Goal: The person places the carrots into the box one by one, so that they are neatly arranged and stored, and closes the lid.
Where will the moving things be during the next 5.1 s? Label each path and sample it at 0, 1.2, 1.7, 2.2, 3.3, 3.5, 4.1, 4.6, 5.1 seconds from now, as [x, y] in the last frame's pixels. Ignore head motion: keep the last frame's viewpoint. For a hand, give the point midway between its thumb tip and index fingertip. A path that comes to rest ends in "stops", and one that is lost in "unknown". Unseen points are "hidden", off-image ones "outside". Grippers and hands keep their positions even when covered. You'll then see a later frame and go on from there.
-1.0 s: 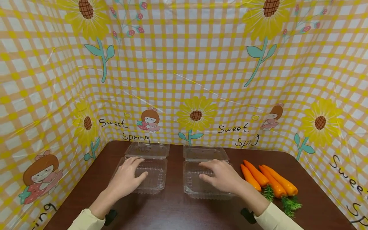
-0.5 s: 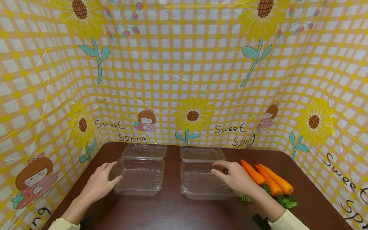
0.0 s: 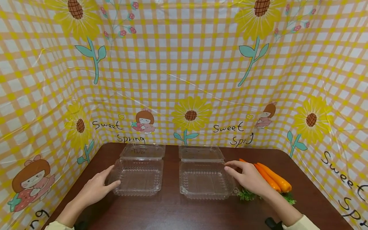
orange carrot with green leaves: [246, 177] [246, 177] [246, 177] [244, 178] [244, 175] [245, 171] [237, 156] [212, 148] [188, 147]
right hand: [233, 165] [256, 173] [257, 179] [256, 184] [258, 182] [260, 176] [252, 161] [229, 152] [206, 149]

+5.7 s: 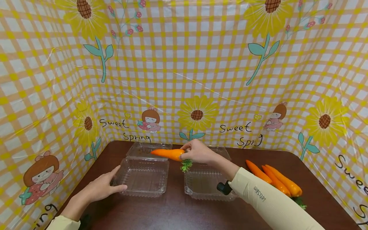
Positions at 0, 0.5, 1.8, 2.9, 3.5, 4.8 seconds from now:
orange carrot with green leaves: [171, 154] [154, 159] [146, 172] stops
right hand: [189, 154] [173, 158] [167, 172] [208, 166] [247, 164] [275, 176]

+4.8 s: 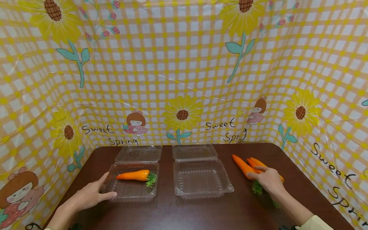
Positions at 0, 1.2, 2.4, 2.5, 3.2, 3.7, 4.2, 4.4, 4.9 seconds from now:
orange carrot with green leaves: [244, 167] [243, 168] [239, 162] [237, 160] [219, 151] [200, 147] [176, 151] [167, 153] [148, 164]
right hand: [258, 168] [257, 176] [254, 166] [253, 164] [235, 155] [216, 151] [193, 152] [185, 154] [167, 163]

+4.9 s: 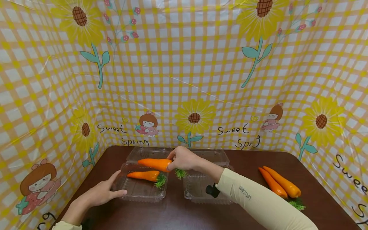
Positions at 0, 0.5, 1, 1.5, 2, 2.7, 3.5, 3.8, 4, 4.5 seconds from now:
orange carrot with green leaves: [158, 164] [145, 175] [139, 183] [141, 187] stops
left hand: [134, 179] [134, 179] [134, 178] [134, 178] [135, 178] [137, 159] stops
right hand: [177, 165] [164, 172] [157, 181] [162, 186] [162, 178] [177, 158] [177, 161] [177, 161] [178, 160] [179, 157]

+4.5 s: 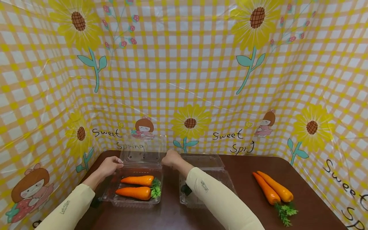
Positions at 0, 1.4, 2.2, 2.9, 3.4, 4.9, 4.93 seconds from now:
clear plastic clamshell box: [138, 172] [135, 177] [132, 180] [132, 183] stops
left hand: [134, 163] [127, 149] [120, 161] [119, 176] [117, 184] [119, 195] [119, 195]
right hand: [175, 161] [170, 153] [168, 162] [169, 177] [169, 183] [172, 196] [172, 196]

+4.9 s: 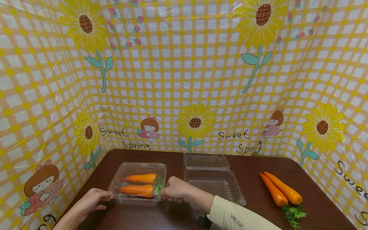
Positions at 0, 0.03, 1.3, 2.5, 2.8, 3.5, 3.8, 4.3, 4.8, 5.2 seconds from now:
light orange carrot with green leaves: [287, 190] [287, 190] [287, 190] [287, 190] [287, 190] [287, 190] [287, 190] [287, 190] [287, 190] [280, 183]
left hand: [125, 193] [125, 193] [124, 192] [121, 177] [138, 173] [190, 184] [199, 189] [202, 188] stops
right hand: [176, 195] [176, 195] [168, 197] [181, 186] [195, 180] [226, 176] [238, 177] [252, 182] [270, 183] [285, 186]

